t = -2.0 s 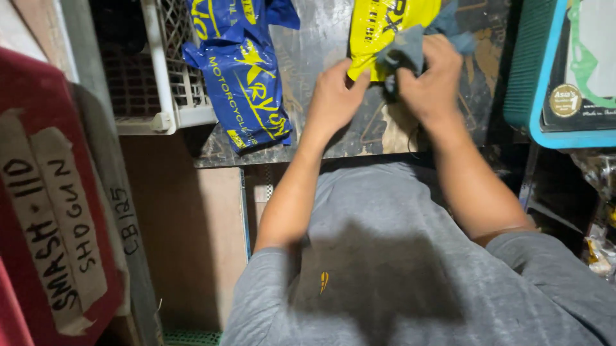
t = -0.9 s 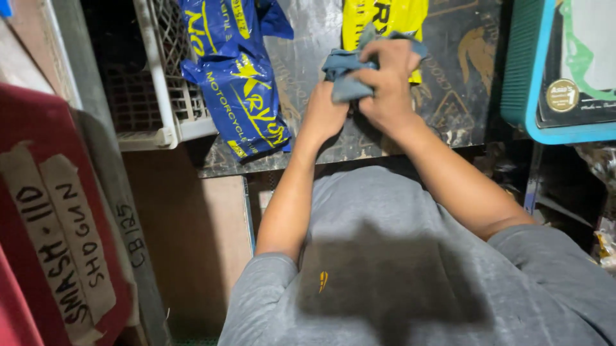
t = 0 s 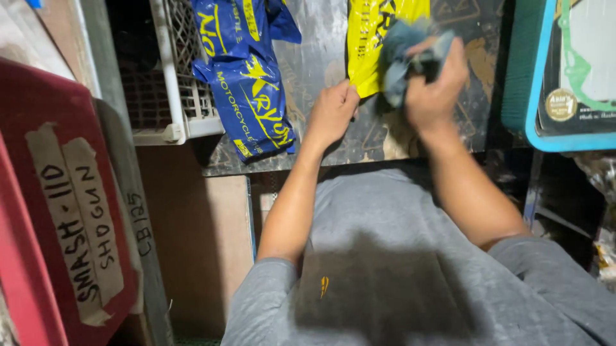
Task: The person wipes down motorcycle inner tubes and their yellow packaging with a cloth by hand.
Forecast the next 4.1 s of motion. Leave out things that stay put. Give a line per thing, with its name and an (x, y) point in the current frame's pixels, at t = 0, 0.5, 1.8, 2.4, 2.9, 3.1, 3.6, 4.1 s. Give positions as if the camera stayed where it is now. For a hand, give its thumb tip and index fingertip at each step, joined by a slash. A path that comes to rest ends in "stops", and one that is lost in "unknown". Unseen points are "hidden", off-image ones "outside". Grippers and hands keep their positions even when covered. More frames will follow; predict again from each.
blue-gray cloth: (409, 56) (421, 53) (403, 73) (480, 29) (453, 17) (458, 17) (434, 22) (439, 32)
yellow inner tube package: (383, 34) (378, 37) (355, 20) (386, 38) (386, 35) (387, 35) (372, 34) (378, 29)
left hand: (353, 94)/(354, 104) (347, 96)/(349, 108) (353, 80)/(308, 48) (410, 62)/(422, 20) (404, 54)/(412, 11) (401, 52)/(412, 11) (405, 33)/(393, 12) (413, 22)/outside
right hand: (414, 80)/(404, 61) (411, 69)/(403, 61) (397, 29)/(402, 32) (475, 34)/(495, 24) (458, 43)/(455, 13) (460, 45)/(460, 14) (441, 40)/(443, 17) (443, 17)/(449, 5)

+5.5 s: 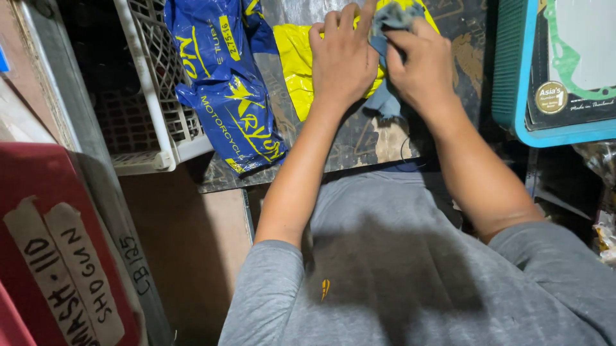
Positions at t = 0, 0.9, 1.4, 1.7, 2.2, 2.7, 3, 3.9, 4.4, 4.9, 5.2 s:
blue-gray cloth: (387, 53) (403, 90) (408, 93) (380, 72) (387, 65) (386, 62) (386, 50) (398, 34) (399, 62) (392, 64) (390, 71)
yellow inner tube package: (354, 50) (344, 55) (347, 59) (351, 57) (349, 56) (353, 57) (349, 55) (361, 37) (365, 50) (358, 45) (355, 45)
left hand: (367, 45)/outside (371, 42)/(381, 3) (368, 40)/(375, 7) (370, 42)/(364, 7) (370, 40)/(358, 7) (370, 42)/(362, 6) (373, 40)/(363, 10) (374, 30)/outside (375, 41)/outside (381, 33)/outside (392, 40)/outside
right hand: (392, 48)/(387, 36) (411, 65)/(415, 65) (413, 78)/(413, 67) (393, 61)/(390, 40) (406, 49)/(405, 28) (398, 62)/(395, 43) (394, 18)/(393, 7) (400, 42)/(410, 9) (400, 68)/(405, 45) (393, 63)/(384, 39) (397, 52)/(389, 44)

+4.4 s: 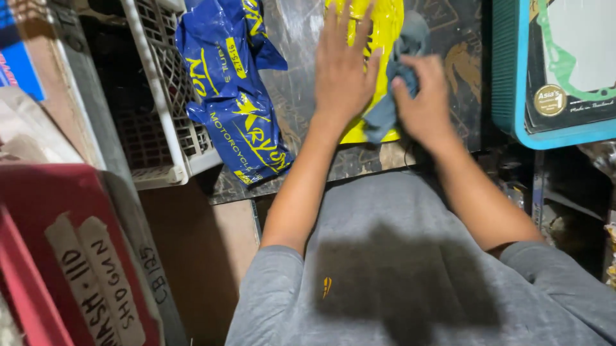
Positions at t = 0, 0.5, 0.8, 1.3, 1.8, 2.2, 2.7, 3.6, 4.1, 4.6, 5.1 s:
blue-gray cloth: (398, 73) (392, 74) (390, 81) (392, 83) (358, 97) (376, 91) (345, 84) (355, 60) (345, 82) (345, 89) (351, 95)
yellow inner tube package: (366, 62) (358, 58) (355, 58) (353, 64) (355, 44) (344, 76) (332, 77) (340, 81) (336, 94) (359, 110) (361, 116)
left hand: (375, 54)/(364, 12) (380, 46)/(373, 6) (391, 52)/(365, 8) (374, 54)/(354, 16) (332, 58)/(347, 26) (333, 54)/(329, 39) (327, 51)/(330, 32) (326, 61)/(326, 45) (315, 69)/(319, 56) (340, 97)/(339, 84) (335, 100)/(331, 80)
right hand: (400, 79)/(403, 57) (393, 74)/(383, 52) (396, 64)/(388, 56) (394, 61)/(386, 34) (363, 101)/(360, 67) (374, 89)/(382, 62) (350, 100)/(347, 80) (361, 74)/(354, 43) (362, 87)/(353, 62) (357, 98)/(347, 72) (362, 106)/(354, 83)

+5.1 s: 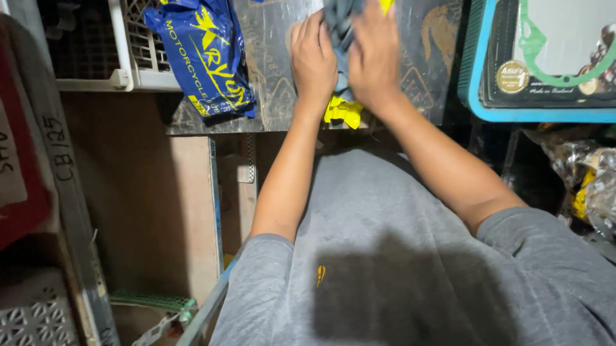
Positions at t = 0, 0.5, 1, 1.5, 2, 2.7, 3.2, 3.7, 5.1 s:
blue-gray cloth: (342, 34) (341, 44) (334, 31) (393, 22) (420, 29) stops
yellow inner tube package: (348, 62) (349, 66) (359, 47) (349, 42) (351, 38) outside (202, 51) (158, 14) (158, 14)
left hand: (322, 40)/(321, 14) (323, 33)/(323, 16) (327, 42)/(325, 22) (308, 27)/(311, 18) (303, 6)/outside (335, 61)/(295, 4) (189, 88)/(173, 68) (261, 72)/(260, 55) outside
right hand: (351, 51)/(347, 20) (351, 63)/(351, 41) (352, 53)/(344, 26) (410, 21)/outside (389, 28)/(372, 15) outside (227, 71)/(191, 27) (283, 67)/(270, 51) outside

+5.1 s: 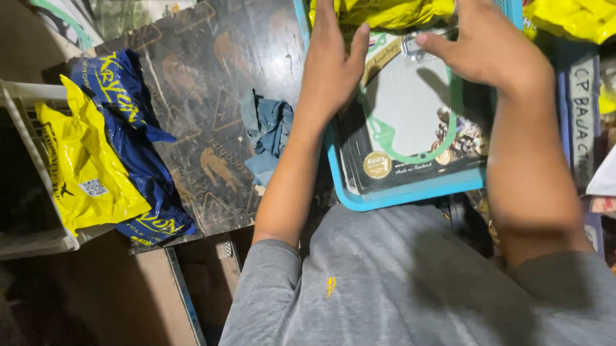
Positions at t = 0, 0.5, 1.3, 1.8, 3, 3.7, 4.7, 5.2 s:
blue-gray cloth: (268, 135) (268, 135) (268, 135) (268, 135) (268, 135) (268, 135) (240, 132) (249, 150)
yellow inner tube package: (385, 10) (401, 9) (281, 104) (179, 143) (172, 147) (187, 135) (203, 135) (219, 135)
left hand: (364, 30)/outside (383, 31)/(354, 5) (209, 106)/(220, 99) (82, 158)/(104, 145) (147, 135)/(142, 126) (194, 140)/(140, 126) (197, 168)/(185, 154) (213, 149)/(192, 123)
right hand: (427, 39)/outside (418, 33)/(425, 16) (340, 75)/(341, 62) (254, 86)/(265, 97) (176, 159)/(196, 118) (235, 172)/(251, 125) (223, 118)/(222, 106) (203, 145)/(194, 120)

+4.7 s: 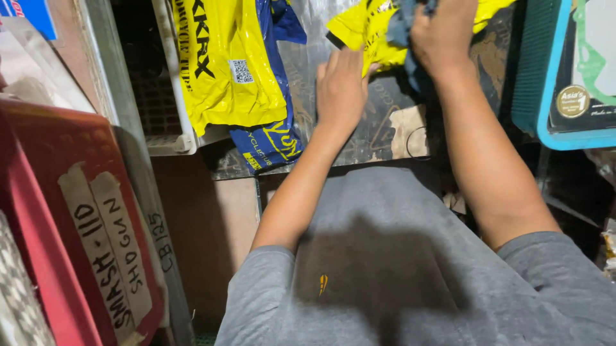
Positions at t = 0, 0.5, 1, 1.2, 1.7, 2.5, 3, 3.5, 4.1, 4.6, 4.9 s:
blue-gray cloth: (409, 40) (421, 64) (434, 88) (407, 27) (454, 17) (421, 45) (398, 24) (426, 23) (423, 9) (399, 59) (392, 34)
yellow inner tube package: (399, 24) (424, 25) (433, 25) (451, 12) (428, 25) (415, 28) (422, 14) (423, 21) (417, 23) (428, 13) (429, 13)
left hand: (366, 71)/(363, 49) (399, 47)/(397, 2) (409, 45)/(406, 5) (404, 47)/(399, 17) (405, 39)/(393, 10) (396, 40)/(385, 17) (392, 42)/(385, 18) (395, 41)/(387, 15) (388, 47)/(384, 16) (385, 44)/(380, 16) (390, 45)/(383, 21)
right hand: (419, 10)/outside (410, 32)/outside (437, 38)/outside (422, 49)/(416, 16) (461, 26)/outside (422, 59)/(432, 31) (413, 54)/(406, 30) (434, 49)/(431, 18) (426, 60)/(418, 29) (407, 59)/(404, 22) (411, 64)/(404, 30)

